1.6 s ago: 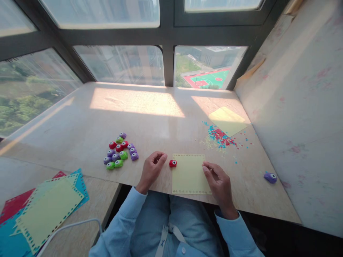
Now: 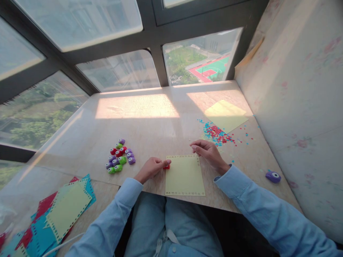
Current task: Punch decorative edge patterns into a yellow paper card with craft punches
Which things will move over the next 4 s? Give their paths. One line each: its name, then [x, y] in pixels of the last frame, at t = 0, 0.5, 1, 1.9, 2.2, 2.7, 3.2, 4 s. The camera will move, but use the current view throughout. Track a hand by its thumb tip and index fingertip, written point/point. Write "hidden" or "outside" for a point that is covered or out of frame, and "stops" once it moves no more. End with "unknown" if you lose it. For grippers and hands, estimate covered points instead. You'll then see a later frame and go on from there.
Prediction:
red craft punch: [167, 166] [167, 165] [168, 166] [165, 165] [164, 161] [145, 165] [125, 171] [124, 170]
left hand: [172, 161]/[158, 168] [171, 162]/[159, 168] [172, 162]/[160, 169] [170, 170]/[168, 160] [164, 164]/[167, 158] [146, 166]/[147, 161] [127, 171]/[126, 164] [166, 171]/[168, 166]
right hand: [192, 146]/[190, 147] [190, 148]/[189, 148] [190, 148]/[188, 149] [190, 156]/[185, 157] [191, 155]/[187, 155] [191, 154]/[187, 155] [191, 155]/[187, 155] [192, 151]/[190, 151]

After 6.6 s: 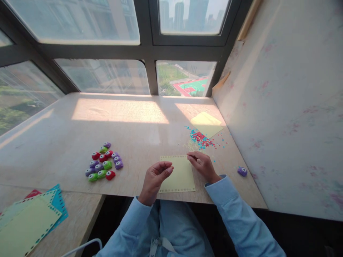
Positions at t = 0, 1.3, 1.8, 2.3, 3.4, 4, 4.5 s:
purple craft punch: [242, 171] [241, 170] [235, 170] [229, 172] stops
left hand: [174, 169]/[171, 165] [160, 166]/[160, 161] [157, 163]/[159, 159] [157, 162]/[158, 159] [154, 162]/[156, 160] [156, 163]/[157, 157] [158, 164]/[159, 160]
right hand: [189, 157]/[186, 157] [237, 168]/[241, 165] [232, 171]/[236, 168] [227, 172]/[231, 169] stops

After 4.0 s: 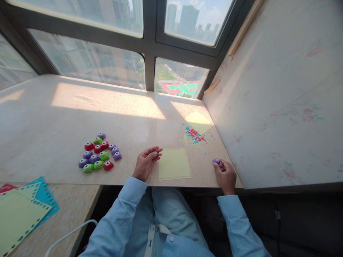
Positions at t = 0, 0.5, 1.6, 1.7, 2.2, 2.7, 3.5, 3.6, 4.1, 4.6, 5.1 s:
purple craft punch: [217, 161] [217, 161] [217, 161] [217, 161] [217, 161] [218, 162] [219, 161] [219, 161] [219, 162] [216, 162] [195, 162]
left hand: [158, 152]/[158, 148] [161, 153]/[160, 150] [160, 152]/[159, 150] [160, 152]/[159, 150] [161, 156]/[159, 150] [160, 157]/[157, 153] [161, 155]/[159, 152] [162, 155]/[159, 152] [165, 156]/[161, 154] stops

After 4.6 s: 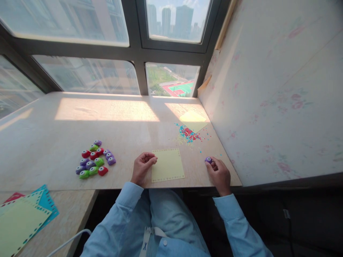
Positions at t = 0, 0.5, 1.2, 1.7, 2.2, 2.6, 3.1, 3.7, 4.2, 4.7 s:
purple craft punch: [208, 161] [186, 162] [186, 162] [186, 162] [186, 161] [186, 161] [181, 158] [178, 154] [176, 156] [176, 157]
left hand: [157, 158]/[154, 156] [157, 159]/[154, 156] [167, 144]/[168, 143] [169, 135]/[168, 136] [169, 153]/[168, 149] [170, 169]/[169, 156] stops
right hand: [208, 162]/[209, 159] [187, 165]/[187, 160] [186, 164]/[186, 160] [186, 163]/[186, 161] [186, 163]/[186, 159] [187, 163]/[185, 158] [183, 160]/[179, 156] [181, 155]/[175, 151] [179, 157]/[174, 152] [179, 159]/[174, 153]

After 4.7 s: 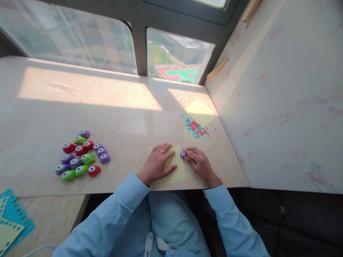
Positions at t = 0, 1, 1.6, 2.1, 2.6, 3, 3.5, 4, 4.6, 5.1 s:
left hand: [176, 167]/[176, 154] [175, 167]/[176, 155] [175, 168]/[176, 156] [175, 169]/[176, 156] [176, 169]/[176, 156] [176, 173]/[177, 157] [177, 176]/[178, 158] [176, 176]/[178, 158] unknown
right hand: [187, 157]/[181, 150] [185, 159]/[184, 154] [188, 161]/[184, 156] [186, 161]/[182, 154] [186, 162]/[184, 156] [186, 162]/[183, 155] [186, 161]/[184, 156] [187, 160]/[185, 155] [184, 161]/[184, 157] [184, 161]/[182, 156]

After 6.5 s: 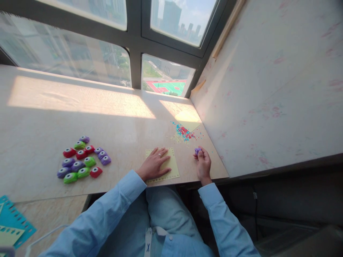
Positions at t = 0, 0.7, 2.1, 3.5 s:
purple craft punch: [197, 151] [213, 153] stops
left hand: [170, 170]/[170, 159] [167, 164]/[169, 165] [97, 170]/[100, 160] [101, 167]/[105, 154]
right hand: [201, 151]/[199, 147] [212, 153]/[212, 149] [209, 157]/[207, 154] [209, 158]/[208, 155]

